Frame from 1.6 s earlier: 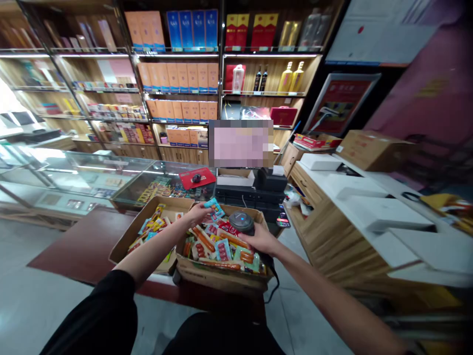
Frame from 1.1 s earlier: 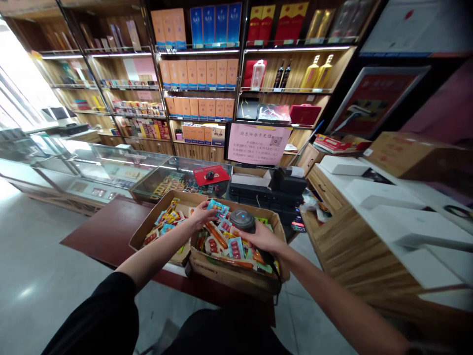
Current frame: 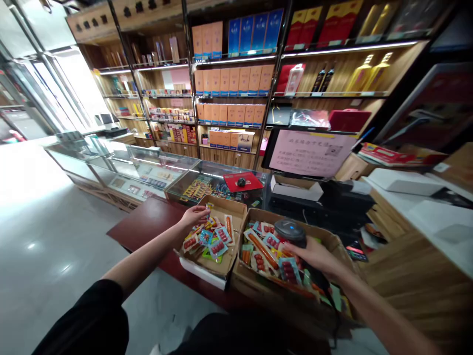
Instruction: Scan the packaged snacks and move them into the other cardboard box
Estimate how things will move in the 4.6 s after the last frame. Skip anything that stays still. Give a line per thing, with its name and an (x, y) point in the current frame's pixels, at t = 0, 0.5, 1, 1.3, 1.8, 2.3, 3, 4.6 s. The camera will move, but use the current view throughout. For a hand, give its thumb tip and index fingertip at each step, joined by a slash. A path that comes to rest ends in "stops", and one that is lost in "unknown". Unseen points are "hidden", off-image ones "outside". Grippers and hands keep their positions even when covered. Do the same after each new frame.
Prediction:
gray handheld barcode scanner: (293, 236) (322, 241) (352, 262) (352, 264) (341, 256) (314, 242) (305, 238) (390, 274)
red snack pouch: (298, 248) (298, 248) (298, 248) (304, 250) (285, 225) (273, 217) (236, 208) (201, 224)
left hand: (212, 210)/(207, 210) (260, 217)/(253, 215) (295, 245)/(299, 240) (295, 250)/(301, 246) (284, 230)/(281, 221) (273, 222)/(266, 218) (238, 212)/(233, 210) (321, 263)/(323, 251)
right hand: (282, 245)/(285, 247) (305, 248)/(316, 257) (335, 267)/(339, 269) (336, 270)/(342, 274) (329, 266)/(329, 264) (305, 254)/(307, 252) (294, 249)/(297, 248) (364, 278)/(379, 286)

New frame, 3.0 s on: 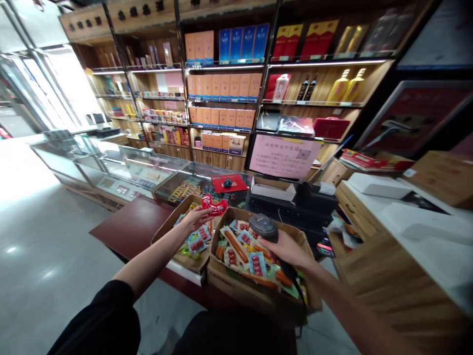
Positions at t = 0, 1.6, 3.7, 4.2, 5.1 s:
gray handheld barcode scanner: (266, 231) (331, 261) (251, 233) (234, 228) (332, 264)
red snack pouch: (214, 206) (180, 221) stops
lime green snack packet: hidden (287, 245) (227, 214) (179, 250) hidden
left hand: (213, 209)/(209, 207) (286, 256)/(288, 245) (225, 214)/(221, 213) (186, 203)/(185, 205) (282, 234)/(277, 229)
right hand: (256, 241)/(260, 241) (312, 265)/(322, 271) (240, 244)/(246, 242) (225, 238)/(231, 236) (313, 269)/(325, 275)

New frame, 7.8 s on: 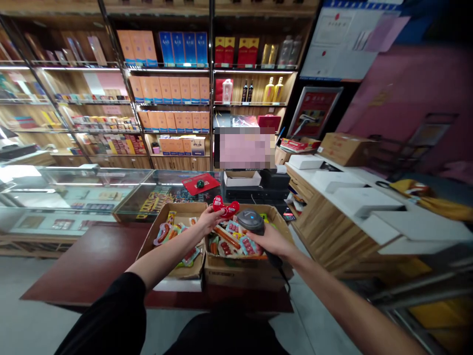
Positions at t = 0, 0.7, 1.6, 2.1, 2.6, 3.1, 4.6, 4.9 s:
gray handheld barcode scanner: (253, 225) hidden (282, 217) (293, 220) (281, 216) (254, 218) (241, 219) (231, 220)
red snack pouch: (225, 208) (194, 208) (162, 251) stops
small yellow snack packet: hidden hidden hidden hidden (235, 215) (217, 212) (185, 212) (170, 216)
left hand: (225, 210)/(220, 207) (196, 209)/(190, 210) (239, 213)/(234, 211) (246, 226)/(242, 219) (241, 221)/(239, 216) (217, 216)/(212, 210) (189, 210)/(184, 207) (172, 217)/(167, 215)

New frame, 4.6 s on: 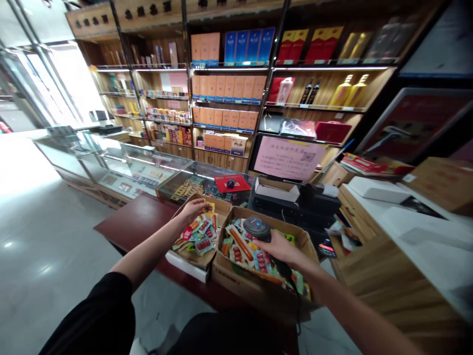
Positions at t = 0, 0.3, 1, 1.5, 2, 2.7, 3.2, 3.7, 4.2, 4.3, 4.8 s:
gray handheld barcode scanner: (259, 232) (248, 228) (313, 251) (320, 258) (298, 242) (290, 243) (268, 236) (234, 226) (284, 240) (296, 245) (320, 260)
small yellow snack packet: (208, 206) (193, 205) hidden hidden hidden hidden hidden hidden hidden hidden hidden
small yellow snack packet: hidden hidden hidden (253, 222) (253, 215) (255, 218) (224, 212) (193, 238) hidden hidden hidden
left hand: (211, 205)/(208, 201) (195, 207)/(192, 204) (255, 230)/(258, 226) (253, 227)/(257, 226) (259, 215)/(255, 214) (256, 219)/(250, 211) (226, 213)/(220, 207) (185, 211)/(180, 209) (246, 219)/(242, 215) (254, 224)/(253, 219) (257, 231)/(257, 229)
right hand: (250, 242)/(253, 238) (239, 239)/(244, 236) (298, 259)/(306, 263) (305, 264)/(313, 269) (287, 253)/(293, 253) (281, 255)/(282, 248) (259, 248)/(263, 244) (225, 238)/(233, 238) (271, 246)/(275, 244) (282, 251)/(286, 248) (304, 264)/(310, 269)

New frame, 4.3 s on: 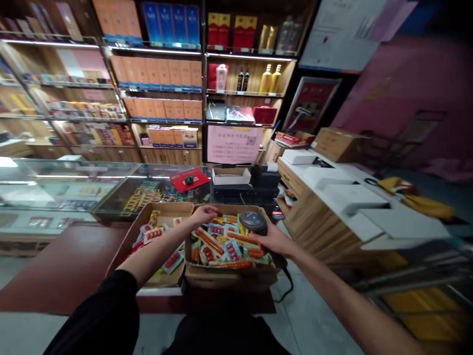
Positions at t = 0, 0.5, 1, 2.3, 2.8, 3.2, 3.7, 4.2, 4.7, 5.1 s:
gray handheld barcode scanner: (256, 226) (275, 230) (263, 226) (234, 227) (217, 224) (248, 224) (277, 232) (274, 231) (275, 233) (262, 229)
small yellow snack packet: hidden hidden (217, 212) (181, 215) hidden hidden hidden hidden hidden hidden
lime green snack packet: hidden hidden hidden hidden hidden hidden (241, 222) (241, 222) (240, 221) (226, 208)
left hand: (218, 216)/(216, 212) (223, 221)/(222, 220) (216, 217)/(214, 210) (184, 213)/(174, 212) (149, 218)/(142, 219) (206, 213)/(203, 210) (232, 225)/(238, 218) (235, 228)/(234, 226) (238, 220)/(236, 216) (229, 205)/(221, 204)
right hand: (245, 236)/(248, 231) (264, 239)/(270, 241) (254, 237)/(260, 237) (229, 241)/(233, 235) (210, 239)/(212, 233) (238, 235)/(243, 232) (266, 242)/(273, 246) (265, 242)/(272, 245) (265, 244)/(271, 244) (256, 241)/(260, 239)

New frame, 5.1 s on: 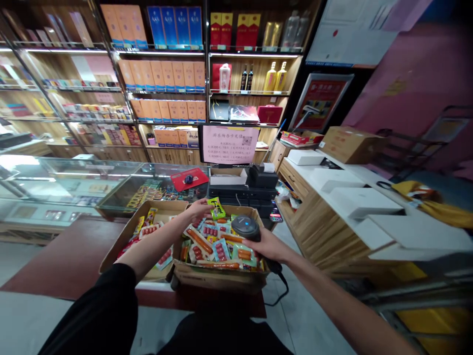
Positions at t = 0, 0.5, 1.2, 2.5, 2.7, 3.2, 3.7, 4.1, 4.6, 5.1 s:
gray handheld barcode scanner: (248, 231) (232, 226) (213, 225) (275, 232) (278, 234) (280, 236) (240, 228) (223, 231) (226, 236) (208, 233)
lime green snack packet: (217, 208) (209, 208) (163, 214) (141, 224) (141, 224) (141, 224) (141, 224) hidden hidden hidden
long yellow snack packet: hidden hidden hidden (239, 227) (239, 227) (243, 224) (205, 210) (188, 215) (193, 209) (146, 213)
left hand: (219, 206)/(212, 204) (211, 207)/(207, 205) (164, 212)/(161, 211) (231, 220)/(235, 218) (237, 227)/(238, 226) (244, 235)/(239, 229) (207, 207)/(205, 205) (189, 206)/(185, 207) (195, 201)/(190, 202) (145, 203)/(142, 204)
right hand: (240, 243)/(246, 241) (224, 242)/(227, 235) (204, 238)/(209, 231) (263, 241)/(271, 245) (266, 243)/(275, 248) (268, 246)/(277, 250) (231, 241)/(238, 239) (216, 247)/(224, 245) (218, 252)/(221, 249) (200, 249)/(206, 245)

